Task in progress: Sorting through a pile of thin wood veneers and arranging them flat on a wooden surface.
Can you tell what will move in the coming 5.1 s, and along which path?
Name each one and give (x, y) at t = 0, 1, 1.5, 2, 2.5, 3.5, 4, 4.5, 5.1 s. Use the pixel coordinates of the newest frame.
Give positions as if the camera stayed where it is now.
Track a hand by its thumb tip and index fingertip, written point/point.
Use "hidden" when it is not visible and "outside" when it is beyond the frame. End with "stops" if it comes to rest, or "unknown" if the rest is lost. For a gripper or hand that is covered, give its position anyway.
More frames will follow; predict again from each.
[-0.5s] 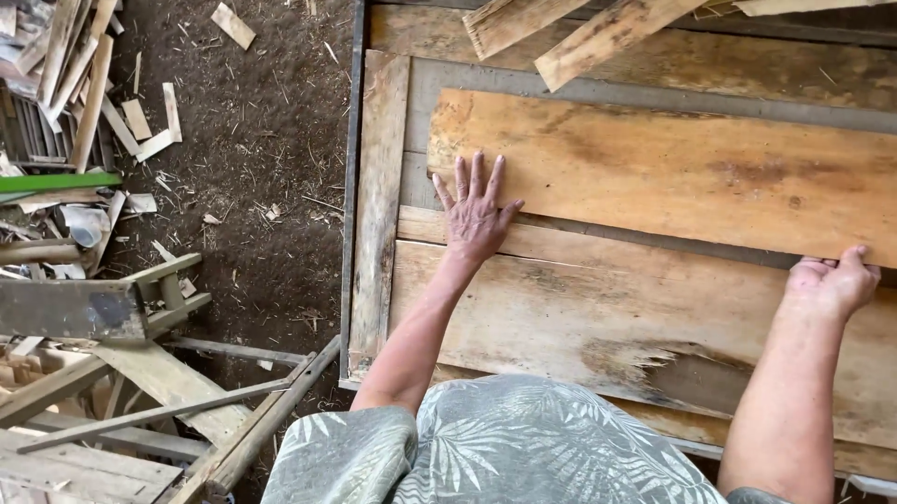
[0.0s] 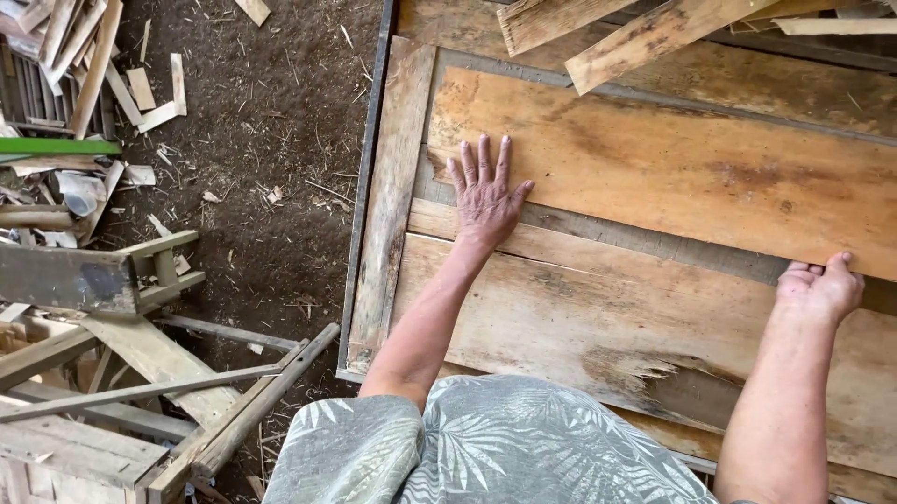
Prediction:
long orange-brown veneer sheet: (750, 186) (790, 203) (785, 189) (773, 189) (772, 182) (769, 180) (773, 188) (807, 170) (825, 208)
left hand: (533, 183)/(506, 139) (549, 175)/(500, 124) (549, 173)/(503, 121) (546, 200)/(507, 127) (550, 191)/(512, 123) stops
right hand: (835, 249)/(854, 262) (826, 264)/(825, 274) (802, 246)/(809, 255) (799, 247)/(829, 257) (808, 250)/(839, 254) (807, 238)/(807, 248) (821, 236)/(807, 249) (820, 235)/(801, 248) (807, 275)/(798, 279)

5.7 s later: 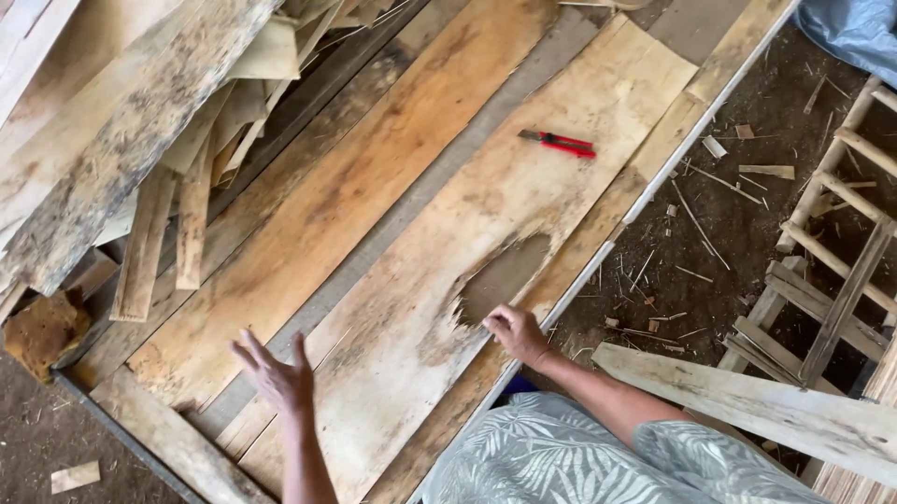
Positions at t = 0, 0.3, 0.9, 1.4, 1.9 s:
wide pale veneer sheet with a hole: (448, 259) (450, 263) (470, 255) stops
left hand: (300, 333)/(243, 330) (465, 403)/(461, 390) (487, 448)/(475, 452) (501, 438)/(495, 458) (506, 429)/(499, 454)
right hand: (485, 319)/(488, 323) (491, 332)/(493, 334) (511, 297)/(515, 295) (566, 160)/(570, 138) (555, 154)/(570, 153)

